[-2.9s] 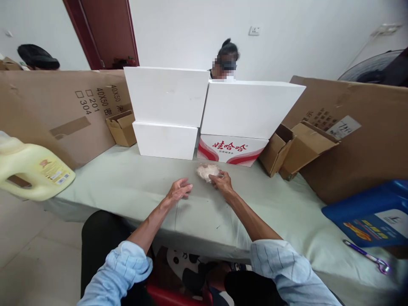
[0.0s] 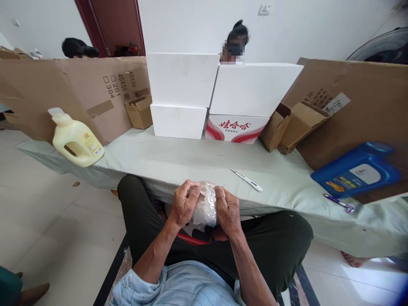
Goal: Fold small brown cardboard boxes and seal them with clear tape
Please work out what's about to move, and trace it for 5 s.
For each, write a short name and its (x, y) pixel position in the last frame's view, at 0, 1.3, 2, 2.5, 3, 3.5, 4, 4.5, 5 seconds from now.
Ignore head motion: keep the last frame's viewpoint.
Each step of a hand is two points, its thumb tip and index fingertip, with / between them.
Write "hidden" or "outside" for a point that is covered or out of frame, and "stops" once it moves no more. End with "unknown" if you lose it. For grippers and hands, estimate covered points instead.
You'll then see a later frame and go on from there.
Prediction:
crumpled ball of clear tape: (203, 204) (201, 198) (202, 196) (201, 196) (197, 192) (204, 190) (214, 191) (220, 196) (219, 197)
left hand: (200, 186)/(200, 188) (202, 184)/(200, 177) (193, 180)/(197, 178) (192, 183)/(192, 179) (193, 185)/(189, 178) (204, 182)/(195, 175) (213, 182)/(202, 175) (225, 183)/(214, 171) (218, 181)/(214, 180)
right hand: (217, 187)/(219, 204) (217, 186)/(211, 190) (225, 190)/(221, 207) (223, 191)/(218, 204) (208, 196)/(207, 207) (217, 193)/(214, 206) (230, 196)/(222, 208) (237, 202)/(230, 215) (238, 195)/(231, 205)

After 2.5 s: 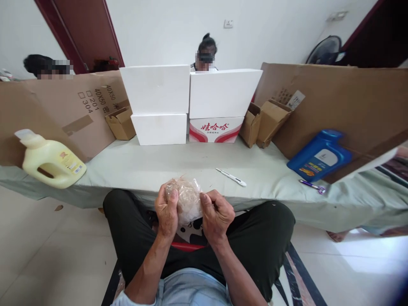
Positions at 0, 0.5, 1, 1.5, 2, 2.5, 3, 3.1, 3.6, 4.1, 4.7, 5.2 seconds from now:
crumpled ball of clear tape: (184, 200) (181, 196) (187, 193) (196, 193) (202, 197) (202, 198) (200, 199) (202, 200) (199, 200) (195, 209) (199, 208) (199, 206)
left hand: (174, 188)/(175, 183) (175, 189)/(172, 184) (185, 186)/(177, 180) (194, 184)/(185, 178) (204, 184)/(196, 173) (199, 182)/(196, 181) (199, 184)/(196, 183) (201, 185)/(198, 184) (207, 190)/(204, 187) (206, 195)/(210, 184) (202, 185)/(206, 191) (197, 182)/(203, 186)
right hand: (202, 192)/(201, 205) (191, 199)/(192, 209) (199, 194)/(199, 207) (211, 195)/(207, 208) (218, 199)/(215, 213) (218, 193)/(215, 203) (214, 193)/(215, 178) (214, 195)/(213, 178) (212, 189)/(209, 199) (207, 194)/(209, 209) (209, 189)/(207, 201) (209, 186)/(206, 193)

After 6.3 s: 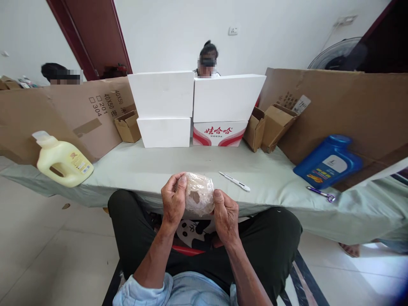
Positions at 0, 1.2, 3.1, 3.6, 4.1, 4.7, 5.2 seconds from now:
crumpled ball of clear tape: (198, 195) (199, 196) (193, 194) (194, 196) (194, 202) (198, 193) (194, 189)
left hand: (185, 176)/(188, 176) (197, 184)/(190, 177) (195, 195)/(182, 176) (195, 187)/(183, 181) unknown

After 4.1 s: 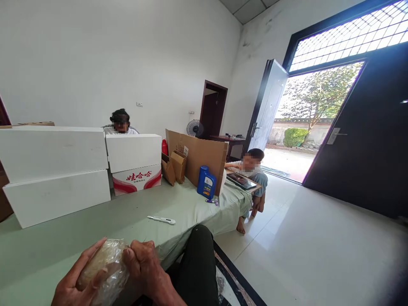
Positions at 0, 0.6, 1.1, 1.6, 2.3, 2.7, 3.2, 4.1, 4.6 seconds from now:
crumpled ball of clear tape: (107, 270) (111, 253) (106, 253) (102, 248) (112, 250) (110, 251) (112, 246) (121, 194) (122, 192)
right hand: (124, 252)/(136, 265) (132, 234)/(138, 251) (129, 238)/(126, 253) (129, 236)/(121, 241) (138, 233)/(120, 238) (133, 234)/(125, 238) (132, 236)/(126, 238) (126, 191)/(128, 192) (128, 189)/(131, 190)

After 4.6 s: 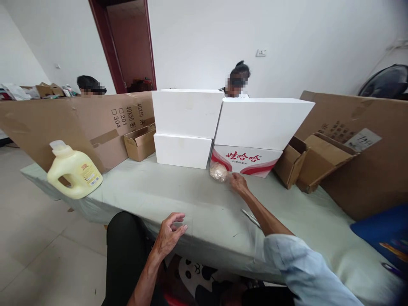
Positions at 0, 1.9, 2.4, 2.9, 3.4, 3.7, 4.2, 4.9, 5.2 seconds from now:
small brown cardboard box: (140, 144) (145, 141) (134, 151) (162, 188) (199, 227) (199, 236) (211, 225) (206, 225) (204, 219)
white utility knife: (251, 218) (251, 218) (251, 218) (251, 218) (251, 218) (251, 218) (251, 218) (251, 218) (256, 206)
left hand: (186, 226)/(186, 216) (142, 145)/(137, 137) (124, 154)/(122, 154) (140, 198)/(138, 200) (165, 235)/(163, 242) (159, 245)/(166, 244) (158, 237)/(177, 230) (175, 244)/(180, 198) (177, 237)/(179, 197)

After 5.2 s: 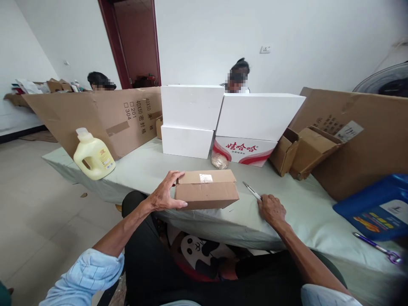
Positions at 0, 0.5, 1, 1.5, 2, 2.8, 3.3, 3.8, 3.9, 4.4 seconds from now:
white utility knife: (254, 193) (226, 192) (226, 194) (224, 191) (222, 188) (253, 200) (269, 210) stops
left hand: (184, 204)/(186, 174) (186, 206)/(180, 181) (185, 209)/(177, 189) (185, 210)/(178, 190) (185, 211)/(179, 190) (186, 212)/(180, 192) (186, 214)/(183, 186) (200, 194)/(203, 190) (201, 192)/(204, 188) (203, 185)/(206, 189)
right hand: (259, 199)/(258, 201) (236, 196)/(233, 195) (231, 196)/(228, 195) (228, 193)/(228, 194) (227, 189)/(233, 195) (257, 199)/(257, 201) (225, 194)/(220, 186) (219, 184)/(214, 187) stops

